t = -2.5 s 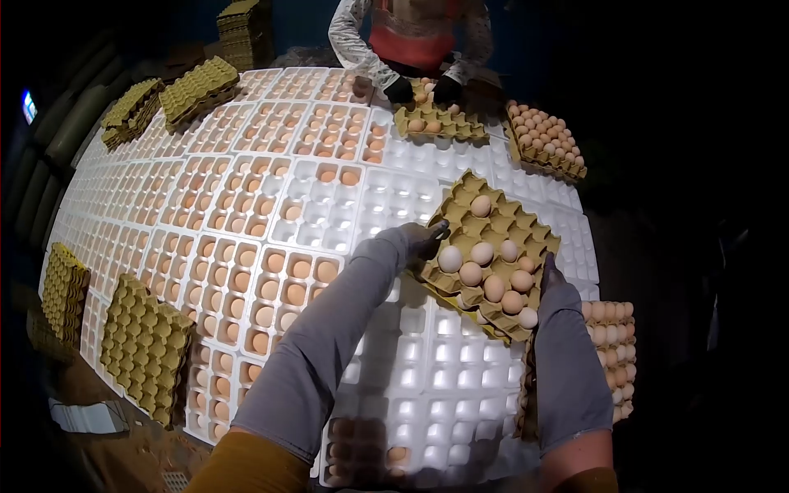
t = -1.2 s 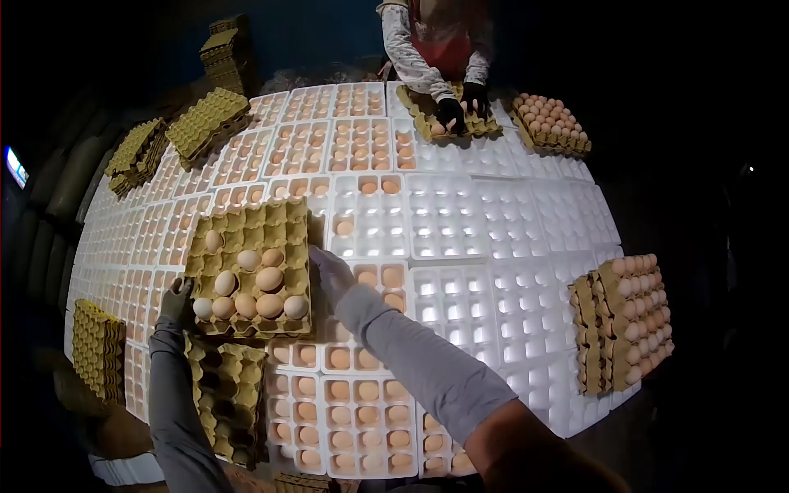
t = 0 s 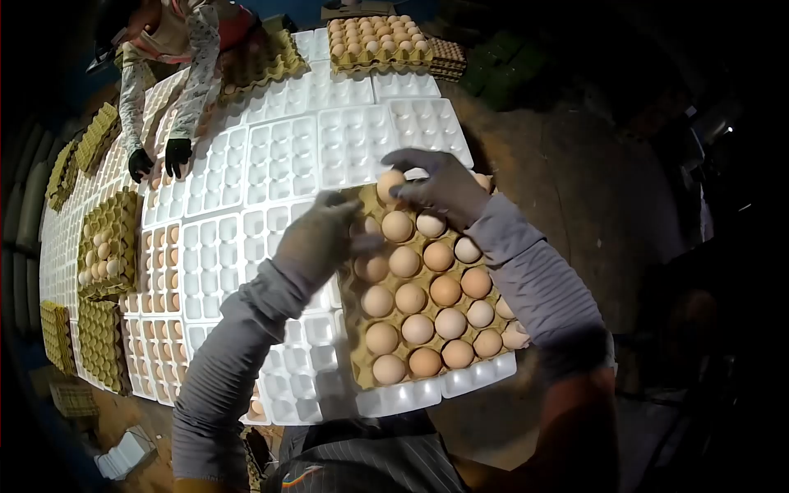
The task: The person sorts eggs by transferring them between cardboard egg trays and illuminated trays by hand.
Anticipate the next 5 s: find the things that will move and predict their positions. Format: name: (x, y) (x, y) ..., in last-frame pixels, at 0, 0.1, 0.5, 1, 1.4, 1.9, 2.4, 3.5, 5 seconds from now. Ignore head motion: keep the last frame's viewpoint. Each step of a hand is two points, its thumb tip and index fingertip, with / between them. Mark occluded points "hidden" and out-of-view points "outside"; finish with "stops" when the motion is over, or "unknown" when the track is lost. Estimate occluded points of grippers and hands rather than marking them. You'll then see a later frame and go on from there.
handful of eggs: (367, 244) (367, 244) (356, 238) (264, 332) (187, 351) (191, 317) (206, 314) (206, 314) hidden
handful of eggs: (397, 187) (419, 161) (412, 205) (417, 246) (257, 341) (227, 317) (235, 318) (235, 318) hidden
handful of eggs: hidden hidden hidden hidden hidden hidden (320, 328) (352, 344) (186, 279)
handful of eggs: hidden hidden hidden hidden hidden hidden hidden (455, 310) (230, 246)
left hand: (365, 229)/(353, 210) (370, 233)/(355, 208) (366, 276)/(371, 257) (234, 316)/(272, 319) (192, 360)/(183, 345) (190, 309)/(188, 290) (221, 300)/(214, 278) (365, 359)/(364, 322) (193, 287)/(187, 269)
right hand: (401, 184)/(391, 157) (411, 160)/(400, 153) (417, 233)/(400, 204) (400, 287)/(396, 252) (231, 366)/(224, 339) (195, 318)/(189, 302) (241, 370)/(233, 349) (463, 340)/(435, 319) (209, 264)/(205, 252)

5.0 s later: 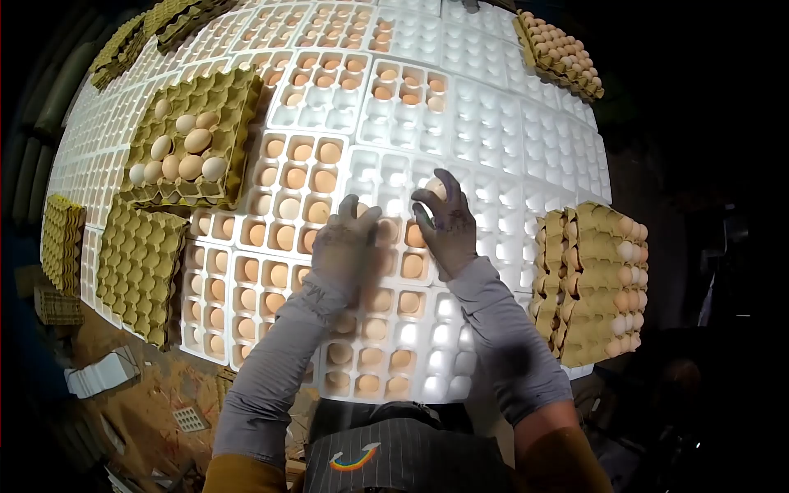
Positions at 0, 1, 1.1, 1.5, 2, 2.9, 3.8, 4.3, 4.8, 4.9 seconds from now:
handful of eggs: (430, 197) (420, 220) (420, 220) (420, 220) hidden hidden hidden hidden hidden hidden
handful of eggs: hidden hidden hidden (616, 227) (596, 236) (622, 237) (377, 195) (367, 153) (375, 166) (375, 166)
handful of eggs: hidden hidden hidden (654, 245) (638, 236) (639, 243) (455, 186) (423, 146) (423, 162) (423, 162)
left hand: (381, 235)/(377, 209) (375, 189)/(374, 166) (392, 185)/(392, 165) (629, 236)/(637, 220) (646, 240)/(636, 227) (659, 247)/(645, 242) (400, 210)/(387, 186) (380, 141)/(377, 119) (384, 125)/(379, 109) (402, 123)/(398, 105)
right hand: (415, 213)/(418, 196) (331, 261)/(318, 234) (420, 329)/(406, 301) (607, 371)/(611, 356) (640, 237)/(640, 218) (644, 264)/(646, 244) (457, 206)/(461, 177) (407, 137)/(406, 116) (452, 324)/(446, 290) (493, 364)/(488, 335)

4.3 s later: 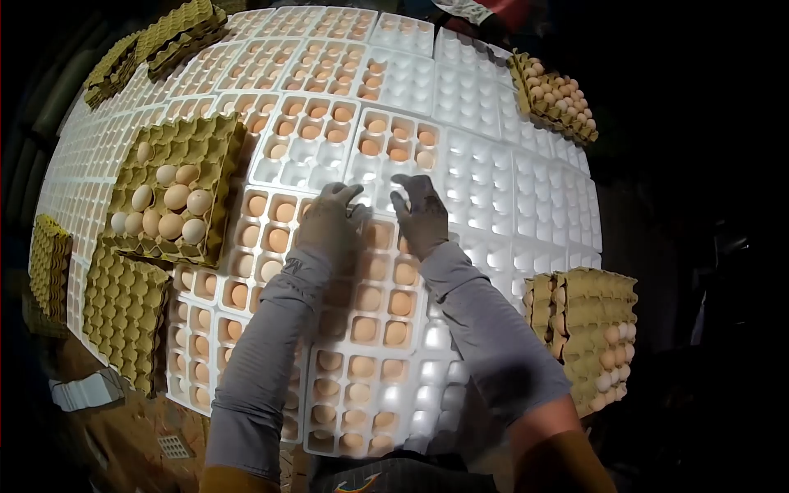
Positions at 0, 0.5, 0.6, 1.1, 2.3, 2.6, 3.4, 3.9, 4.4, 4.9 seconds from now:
handful of eggs: (351, 214) (359, 228) (359, 228) hidden hidden hidden hidden hidden hidden hidden
handful of eggs: hidden hidden (624, 357) (621, 355) (630, 346) (637, 356) (250, 168) (303, 136) (312, 155) hidden
handful of eggs: hidden hidden (642, 342) (639, 342) (668, 357) (673, 366) (361, 194) (350, 144) hidden hidden
handful of eggs: hidden hidden hidden hidden hidden hidden hidden hidden (617, 370) (635, 394)
left hand: (364, 209)/(362, 184) (370, 184)/(365, 165) (388, 184)/(385, 164) (615, 344)/(626, 326) (630, 358)/(632, 348) (648, 353)/(633, 341) (267, 174)/(260, 168) (313, 132)/(309, 115) (338, 145)/(337, 126) (608, 387)/(619, 368)
right hand: (393, 203)/(392, 181) (431, 403)/(427, 372) (471, 439)/(467, 414) (627, 334)/(633, 318) (671, 345)/(652, 334) (676, 348)/(656, 343) (354, 211)/(368, 189) (339, 146)/(338, 128) (361, 351)/(348, 328) (535, 484)/(542, 471)

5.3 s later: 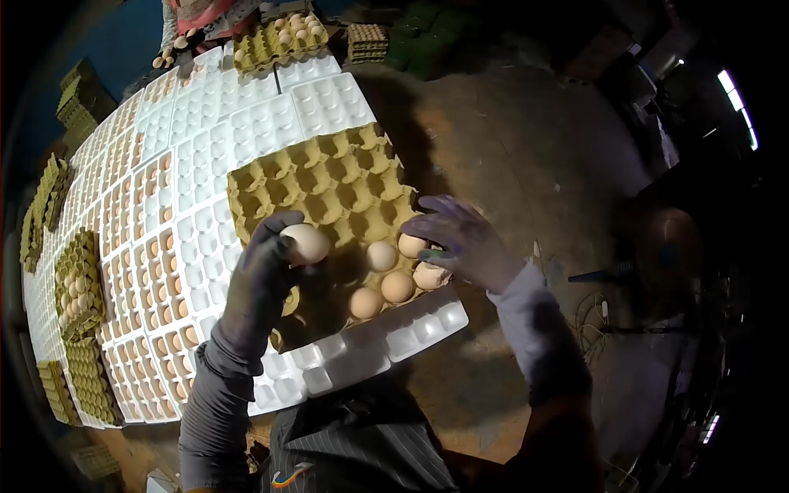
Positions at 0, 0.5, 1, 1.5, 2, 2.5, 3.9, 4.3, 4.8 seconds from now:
cardboard egg tray: (335, 232) (335, 232) (335, 232) (335, 232) (335, 232) (335, 232) (103, 338) (74, 401) (81, 382)
handful of eggs: (303, 244) (331, 256) (259, 303) (138, 298) (118, 217) (153, 179) hidden hidden hidden
handful of eggs: (414, 246) (410, 274) (426, 266) (162, 254) (155, 192) (187, 171) hidden hidden hidden
cracked egg: (432, 274) (432, 274) (432, 274) (432, 274) (432, 274) (432, 274) (148, 357) (70, 277) (74, 270)
left hand: (313, 257)/(315, 231) (346, 253)/(351, 230) (269, 294)/(294, 276) (145, 286)/(173, 287) (145, 219)/(141, 210) (173, 169)/(168, 154) (97, 404)/(88, 379) (92, 441)/(88, 436) (102, 416)/(92, 424)
right hand: (423, 256)/(406, 236) (409, 284)/(405, 261) (446, 243)/(408, 242) (163, 241)/(176, 242) (155, 204)/(157, 185) (183, 168)/(181, 152) (161, 374)/(129, 355) (63, 274)/(67, 271) (106, 320)/(112, 306)

